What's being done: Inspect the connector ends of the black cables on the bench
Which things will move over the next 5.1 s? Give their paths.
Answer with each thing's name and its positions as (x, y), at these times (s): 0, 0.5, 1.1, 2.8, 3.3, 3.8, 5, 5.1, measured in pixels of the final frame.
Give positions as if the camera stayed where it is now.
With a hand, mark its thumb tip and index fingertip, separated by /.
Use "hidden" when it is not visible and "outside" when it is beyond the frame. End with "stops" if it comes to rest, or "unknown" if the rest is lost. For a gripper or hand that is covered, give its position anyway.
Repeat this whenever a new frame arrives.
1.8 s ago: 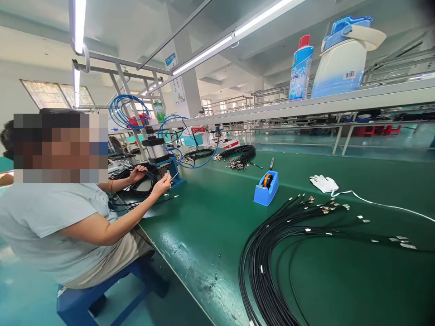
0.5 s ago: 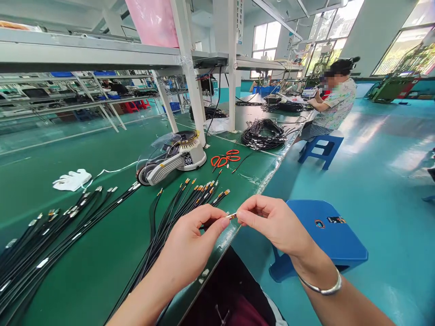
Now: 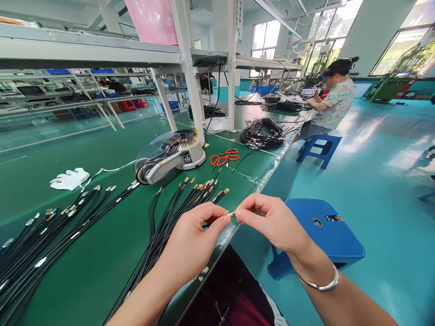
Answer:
black cable with metal connectors: (230, 215) (231, 214) (229, 197) hidden hidden hidden hidden hidden
black cable with metal connectors: hidden hidden (188, 273) outside outside outside (179, 302) (180, 305)
left hand: (230, 216)/(232, 226) (232, 216)/(232, 225) (232, 202)/(228, 211) (100, 298)/(108, 292) unknown
right hand: (236, 213)/(237, 218) (235, 214)/(237, 219) (240, 189)/(234, 196) (229, 225)/(229, 222) unknown

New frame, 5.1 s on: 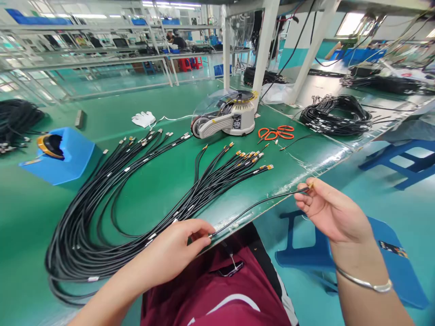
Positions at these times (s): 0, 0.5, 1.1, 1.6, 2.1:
black cable with metal connectors: (213, 235) (257, 206) (288, 197) (291, 198) (287, 199)
left hand: (211, 236)/(215, 237) (252, 213)/(256, 202) (297, 201)/(292, 211) (299, 199)/(296, 210) (295, 201)/(290, 211)
right hand: (315, 183)/(310, 183) (292, 184)/(286, 189) (304, 193)/(300, 197) (307, 195)/(303, 201) (298, 195)/(295, 200)

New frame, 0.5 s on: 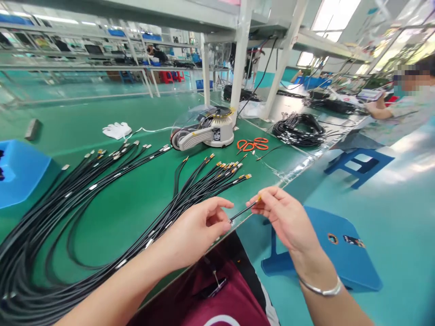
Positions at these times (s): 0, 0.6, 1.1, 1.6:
black cable with metal connectors: (235, 217) (264, 205) (267, 206) (263, 207)
left hand: (230, 225)/(234, 213) (268, 209)/(265, 219) (270, 207)/(269, 218) (267, 209)/(264, 219)
right hand: (263, 193)/(260, 198) (274, 201)/(272, 205) (276, 203)/(274, 208) (270, 203)/(268, 208)

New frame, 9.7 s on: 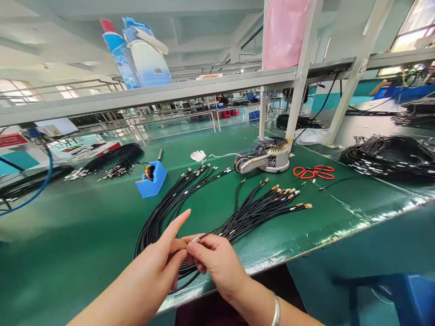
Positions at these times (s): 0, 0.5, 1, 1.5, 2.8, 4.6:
black cable with metal connectors: (185, 285) (192, 223) (57, 275) (126, 272) (141, 259) (102, 268)
right hand: (186, 241)/(180, 245) (244, 180)/(240, 181) (143, 165)/(137, 167) (187, 198)/(190, 200) (186, 219)/(189, 222) unknown

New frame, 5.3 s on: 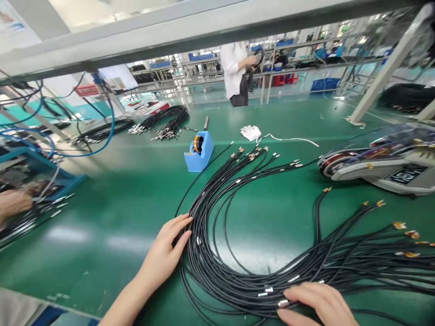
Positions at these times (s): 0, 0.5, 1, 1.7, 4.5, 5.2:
black cable with metal connectors: (184, 285) outside outside outside hidden hidden
left hand: (189, 230)/(193, 219) (188, 234)/(195, 223) (194, 235)/(196, 234) (194, 239)/(197, 240) unknown

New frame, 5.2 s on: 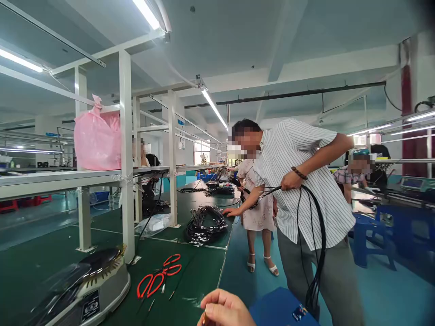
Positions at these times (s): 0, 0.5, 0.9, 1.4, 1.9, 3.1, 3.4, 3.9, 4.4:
black cable with metal connectors: (204, 321) outside outside outside outside outside outside outside outside
right hand: (203, 304)/(203, 307) outside/(196, 321) (211, 325)/(212, 325) outside outside outside outside outside outside

